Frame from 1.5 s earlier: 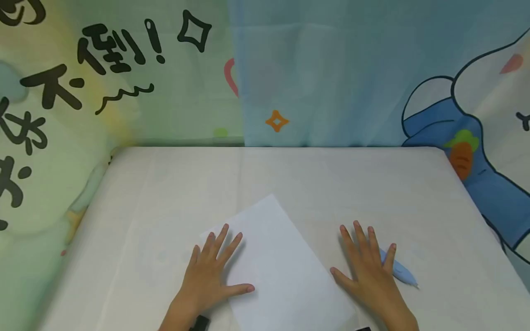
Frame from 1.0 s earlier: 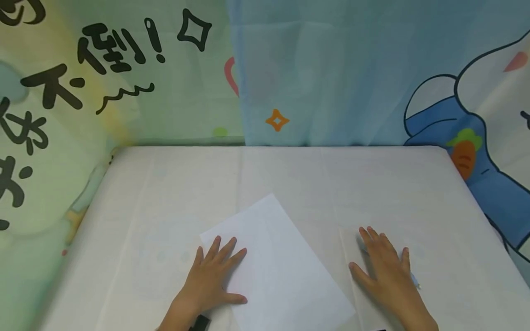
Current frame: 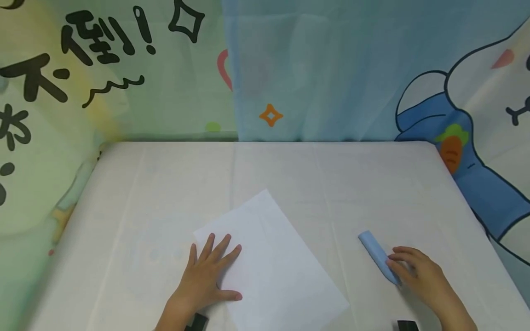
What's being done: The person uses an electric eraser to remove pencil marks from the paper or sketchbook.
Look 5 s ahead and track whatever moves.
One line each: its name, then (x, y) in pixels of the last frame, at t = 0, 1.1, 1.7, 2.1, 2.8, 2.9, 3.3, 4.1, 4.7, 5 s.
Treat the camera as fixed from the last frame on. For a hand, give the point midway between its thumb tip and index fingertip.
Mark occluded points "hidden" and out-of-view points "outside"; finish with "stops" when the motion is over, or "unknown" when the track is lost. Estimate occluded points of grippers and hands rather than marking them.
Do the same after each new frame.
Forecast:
light blue electric eraser: (378, 257) (374, 257) (364, 253) (358, 246) (342, 224) (339, 223) (326, 214) (299, 201) (292, 199) (284, 198)
right hand: (396, 252) (388, 249) (376, 250) (369, 240) (349, 217) (347, 216) (335, 208) (310, 196) (303, 193) (296, 194)

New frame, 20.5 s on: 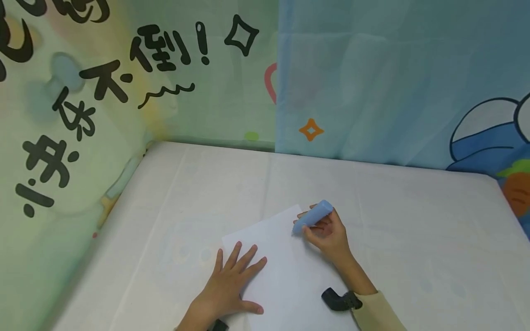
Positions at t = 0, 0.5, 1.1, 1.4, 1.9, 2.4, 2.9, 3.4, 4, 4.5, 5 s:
light blue electric eraser: (313, 216) (313, 223) (308, 226) (309, 224) (312, 217) stops

